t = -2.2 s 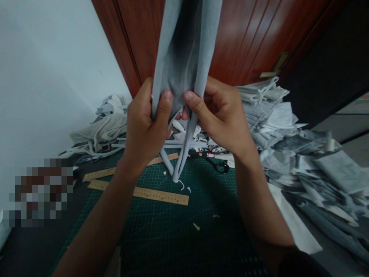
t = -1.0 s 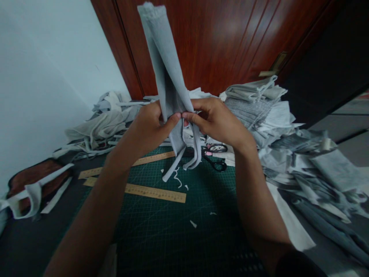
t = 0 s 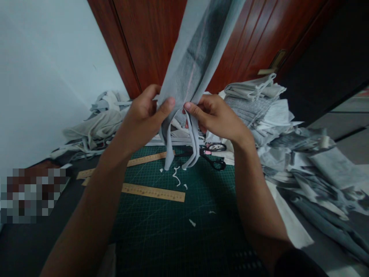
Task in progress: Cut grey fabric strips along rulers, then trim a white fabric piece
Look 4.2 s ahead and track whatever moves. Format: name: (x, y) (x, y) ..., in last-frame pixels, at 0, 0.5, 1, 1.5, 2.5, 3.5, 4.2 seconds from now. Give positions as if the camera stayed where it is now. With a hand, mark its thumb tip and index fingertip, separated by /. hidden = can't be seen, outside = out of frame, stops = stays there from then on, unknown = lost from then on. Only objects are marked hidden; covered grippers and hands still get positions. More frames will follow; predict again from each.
grey fabric piece: (187, 77) (184, 90) (184, 84) (183, 96) (178, 100) (180, 96) (168, 88)
left hand: (179, 99)/(176, 99) (185, 107)/(178, 91) (182, 100)/(177, 89) (178, 104)/(177, 92) (177, 102)/(172, 90) (176, 98)/(178, 84) (158, 86)/(165, 78)
right hand: (182, 107)/(190, 121) (187, 100)/(191, 115) (185, 102)/(185, 114) (183, 116)/(184, 119) (175, 123)/(184, 129) (182, 124)/(177, 127) (214, 158)/(208, 154)

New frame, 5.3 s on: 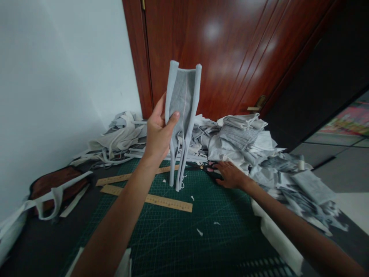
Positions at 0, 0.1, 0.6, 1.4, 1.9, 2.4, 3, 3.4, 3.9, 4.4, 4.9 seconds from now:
grey fabric piece: (183, 114) (181, 114) (173, 117) (173, 114) (174, 114) (174, 112) (174, 109) (174, 108) (174, 106) stops
black tailor scissors: (209, 168) (209, 169) (230, 178) (196, 177) (188, 166) (183, 149) (182, 145) stops
left hand: (182, 111)/(173, 93) (179, 109)/(173, 95) (173, 107)/(172, 105) (170, 105)/(171, 109) (170, 105)/(171, 112) unknown
right hand: (217, 180)/(213, 168) (219, 182)/(214, 169) (236, 188)/(233, 183) (199, 218)/(190, 201) (189, 199)/(183, 185) (180, 181)/(176, 169) (180, 178)/(176, 165) (179, 175)/(177, 166) (178, 171)/(180, 170) (174, 175)/(181, 172) (173, 172)/(181, 172)

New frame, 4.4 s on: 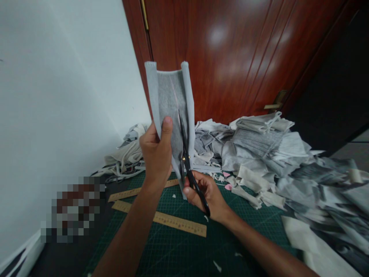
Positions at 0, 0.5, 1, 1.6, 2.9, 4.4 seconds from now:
grey fabric piece: (174, 117) (174, 117) (184, 122) (189, 123) (186, 121) (205, 128)
black tailor scissors: (186, 160) (186, 160) (193, 158) (197, 159) (198, 151) (215, 141)
left hand: (169, 118)/(174, 120) (171, 119)/(175, 119) (182, 123)/(184, 132) (189, 125)/(186, 125) (189, 127)/(186, 134) (205, 135)/(200, 149)
right hand: (179, 196)/(188, 191) (178, 193)/(189, 191) (187, 190)/(191, 187) (191, 191)/(193, 184) (187, 186)/(199, 187) (211, 183)/(212, 177)

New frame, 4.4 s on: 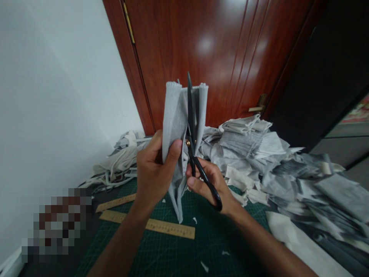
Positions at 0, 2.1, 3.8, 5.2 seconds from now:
grey fabric piece: (180, 135) hidden (157, 131) hidden
black tailor scissors: (190, 146) (177, 176) (186, 123) (195, 126)
right hand: (184, 185)/(190, 179) (188, 210)/(195, 194) (196, 151)/(200, 144) (215, 151)/(204, 163)

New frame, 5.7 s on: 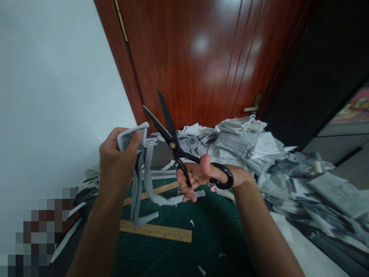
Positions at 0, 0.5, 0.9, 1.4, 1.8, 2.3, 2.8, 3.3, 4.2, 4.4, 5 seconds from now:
grey fabric piece: (137, 150) (132, 157) (123, 155) (120, 153) (128, 154) (143, 157) (145, 158) (144, 160) (150, 184) (163, 186) (163, 186)
black tailor scissors: (174, 147) (170, 156) (166, 165) (163, 168) (156, 164) (157, 153) (154, 151) (152, 148) (178, 127) (182, 127) (184, 128)
narrow grey fabric strip: (157, 199) (158, 187) (153, 188) (156, 181) (153, 179) hidden hidden hidden (164, 198) stops
left hand: (142, 132)/(139, 139) (129, 128)/(138, 144) (112, 124)/(129, 131) (104, 121)/(123, 125) (115, 125)/(112, 122) (141, 132)/(131, 119) (139, 134)/(134, 122) (138, 133)/(131, 123) (166, 144)/(153, 117) (158, 142)/(156, 116) (172, 149)/(172, 135)

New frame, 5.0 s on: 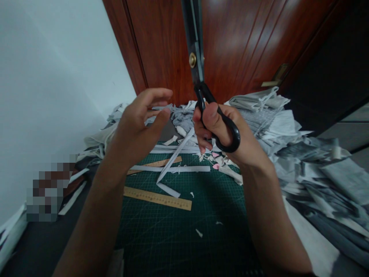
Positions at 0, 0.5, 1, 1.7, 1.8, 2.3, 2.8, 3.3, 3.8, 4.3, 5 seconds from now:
grey fabric piece: (172, 160) (173, 159) (173, 161) (166, 158) (166, 157) (163, 155) (161, 158) (160, 160) (161, 158) (161, 162) (166, 159)
black tailor scissors: (195, 65) (202, 98) (199, 142) (206, 134) (206, 133) (195, 144) (191, 140) (199, 135) (191, 143) (188, 147) (195, 129)
left hand: (174, 113)/(174, 96) (181, 151)/(180, 152) (176, 147)/(167, 155) (172, 139)/(173, 144) (170, 138)/(172, 142) (171, 135)/(169, 140) (172, 138)/(170, 142) (171, 136)/(168, 142) (170, 134)/(167, 141) (171, 134)/(169, 142) (181, 139)/(180, 141)
right hand: (200, 105)/(195, 127) (204, 123)/(214, 124) (202, 149)/(204, 145) (202, 141)/(207, 146) (204, 139)/(209, 146) (198, 148)/(204, 157) (194, 145)/(198, 153) (198, 139)/(202, 146) (192, 145)/(196, 157) (188, 155)/(200, 158) (186, 134)/(192, 140)

